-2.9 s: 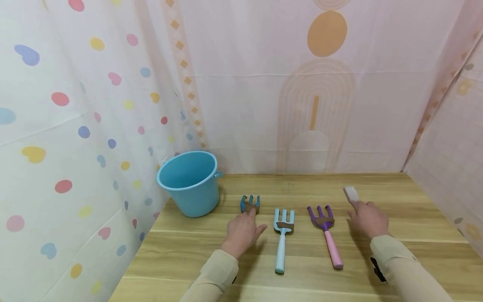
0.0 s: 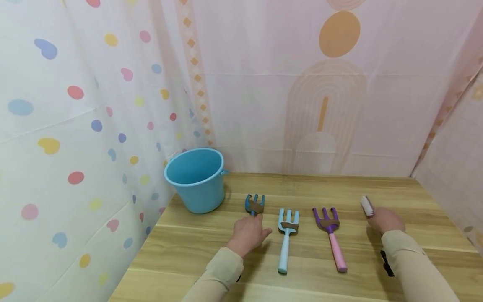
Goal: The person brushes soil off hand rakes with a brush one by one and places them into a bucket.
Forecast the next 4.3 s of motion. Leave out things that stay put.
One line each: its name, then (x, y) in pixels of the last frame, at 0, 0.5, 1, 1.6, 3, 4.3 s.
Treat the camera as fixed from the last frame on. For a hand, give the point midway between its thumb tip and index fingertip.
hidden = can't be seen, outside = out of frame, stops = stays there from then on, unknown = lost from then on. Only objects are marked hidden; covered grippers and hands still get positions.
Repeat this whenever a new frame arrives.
pink brush with white bristles: hidden hidden hidden (348, 202) (339, 210) (335, 214)
left hand: (254, 226) (255, 226) (257, 229) (260, 231) (275, 241) (265, 239)

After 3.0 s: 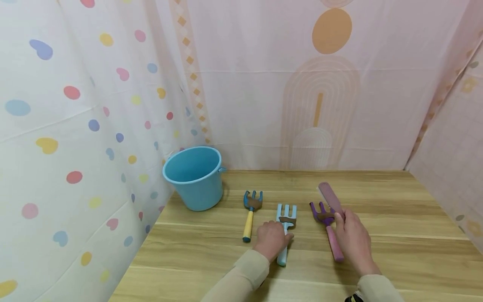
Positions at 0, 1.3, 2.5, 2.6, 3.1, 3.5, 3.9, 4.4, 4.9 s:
pink brush with white bristles: (334, 203) (331, 207) (326, 208) (325, 207) (311, 209) (304, 215) (302, 215) (306, 209) (298, 216)
left hand: (273, 235) (263, 234) (263, 232) (264, 231) (266, 230) (266, 231) stops
right hand: (326, 213) (324, 217) (319, 216) (317, 215) (305, 219) (297, 222) (296, 220) (299, 217) (293, 222)

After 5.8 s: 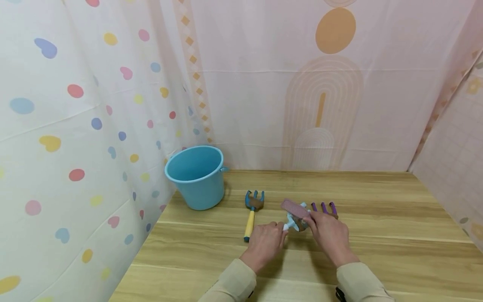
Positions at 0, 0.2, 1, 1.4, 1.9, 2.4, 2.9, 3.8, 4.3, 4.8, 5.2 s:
pink brush with white bristles: (302, 213) (302, 212) (300, 213) (301, 212) (303, 210) (306, 209) (303, 212) (305, 207) (310, 206) (305, 213) (308, 209)
right hand: (295, 220) (297, 218) (294, 219) (294, 218) (297, 216) (298, 215) (296, 219) (299, 215) (303, 212) (299, 216) (300, 216)

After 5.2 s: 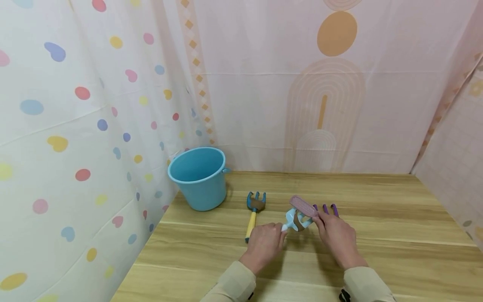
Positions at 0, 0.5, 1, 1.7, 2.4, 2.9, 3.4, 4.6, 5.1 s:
pink brush with white bristles: (309, 211) (311, 209) (311, 207) (317, 204) (316, 210) (319, 209) (316, 204) (301, 215) (305, 214)
right hand: (302, 217) (304, 215) (305, 215) (311, 209) (309, 215) (311, 213) (309, 209) (296, 217) (299, 219)

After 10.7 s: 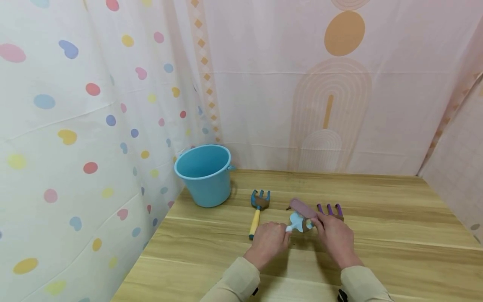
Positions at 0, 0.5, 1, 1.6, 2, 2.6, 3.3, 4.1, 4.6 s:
pink brush with white bristles: (308, 212) (308, 213) (309, 215) (311, 212) (305, 218) (308, 213) (310, 209) (320, 207) (306, 212)
right hand: (301, 217) (302, 216) (302, 218) (304, 217) (300, 219) (303, 217) (304, 215) (311, 213) (302, 212)

